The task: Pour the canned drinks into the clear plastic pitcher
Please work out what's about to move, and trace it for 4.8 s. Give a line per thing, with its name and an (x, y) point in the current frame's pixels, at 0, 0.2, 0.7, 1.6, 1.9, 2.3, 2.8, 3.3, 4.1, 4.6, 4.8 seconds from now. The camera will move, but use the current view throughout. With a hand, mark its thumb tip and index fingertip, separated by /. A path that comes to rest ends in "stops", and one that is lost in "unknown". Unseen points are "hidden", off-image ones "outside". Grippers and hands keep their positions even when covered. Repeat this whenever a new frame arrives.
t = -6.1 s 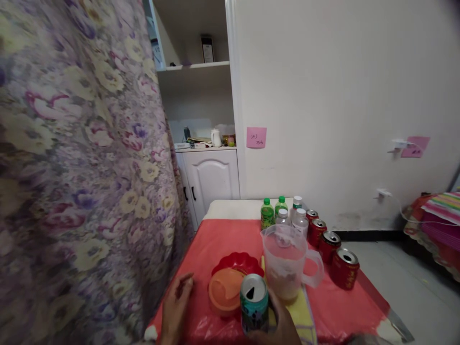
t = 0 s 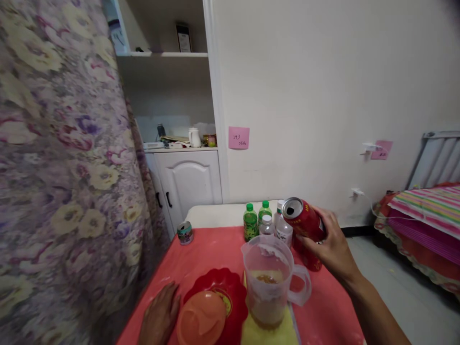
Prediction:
red can with silver top: (303, 219) (301, 223) (301, 222) (309, 223) (308, 225) (308, 225) (305, 224) (300, 229) (292, 236) (291, 239) (293, 240)
right hand: (303, 232)/(308, 206) (302, 234)/(306, 212) (293, 235)/(304, 214) (301, 230)/(303, 218) (297, 233)/(304, 220) (300, 231)/(303, 218) (295, 237)/(305, 214) (302, 240)/(301, 213) (301, 245)/(293, 219) (303, 251)/(291, 224) (306, 250)/(293, 223)

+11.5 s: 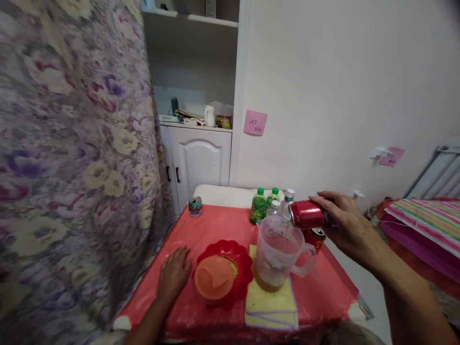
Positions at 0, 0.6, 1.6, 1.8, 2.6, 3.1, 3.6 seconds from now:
red can with silver top: (307, 214) (303, 215) (288, 219) (288, 219) (288, 220) (288, 225) (292, 219)
right hand: (325, 217)/(309, 199) (325, 218)/(304, 200) (305, 219)/(284, 205) (301, 220)/(282, 205) (305, 225)/(286, 208) (307, 225)/(283, 209) (309, 223)/(292, 206)

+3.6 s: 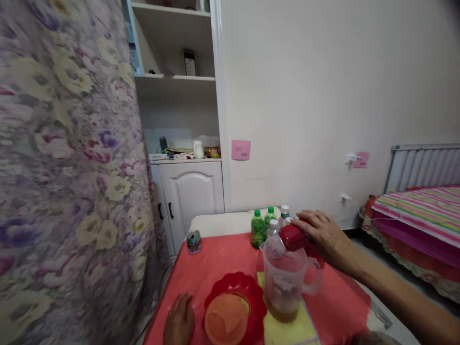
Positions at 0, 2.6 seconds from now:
red can with silver top: (293, 236) (189, 254)
left hand: (188, 306)/(192, 298) (196, 255)/(184, 252)

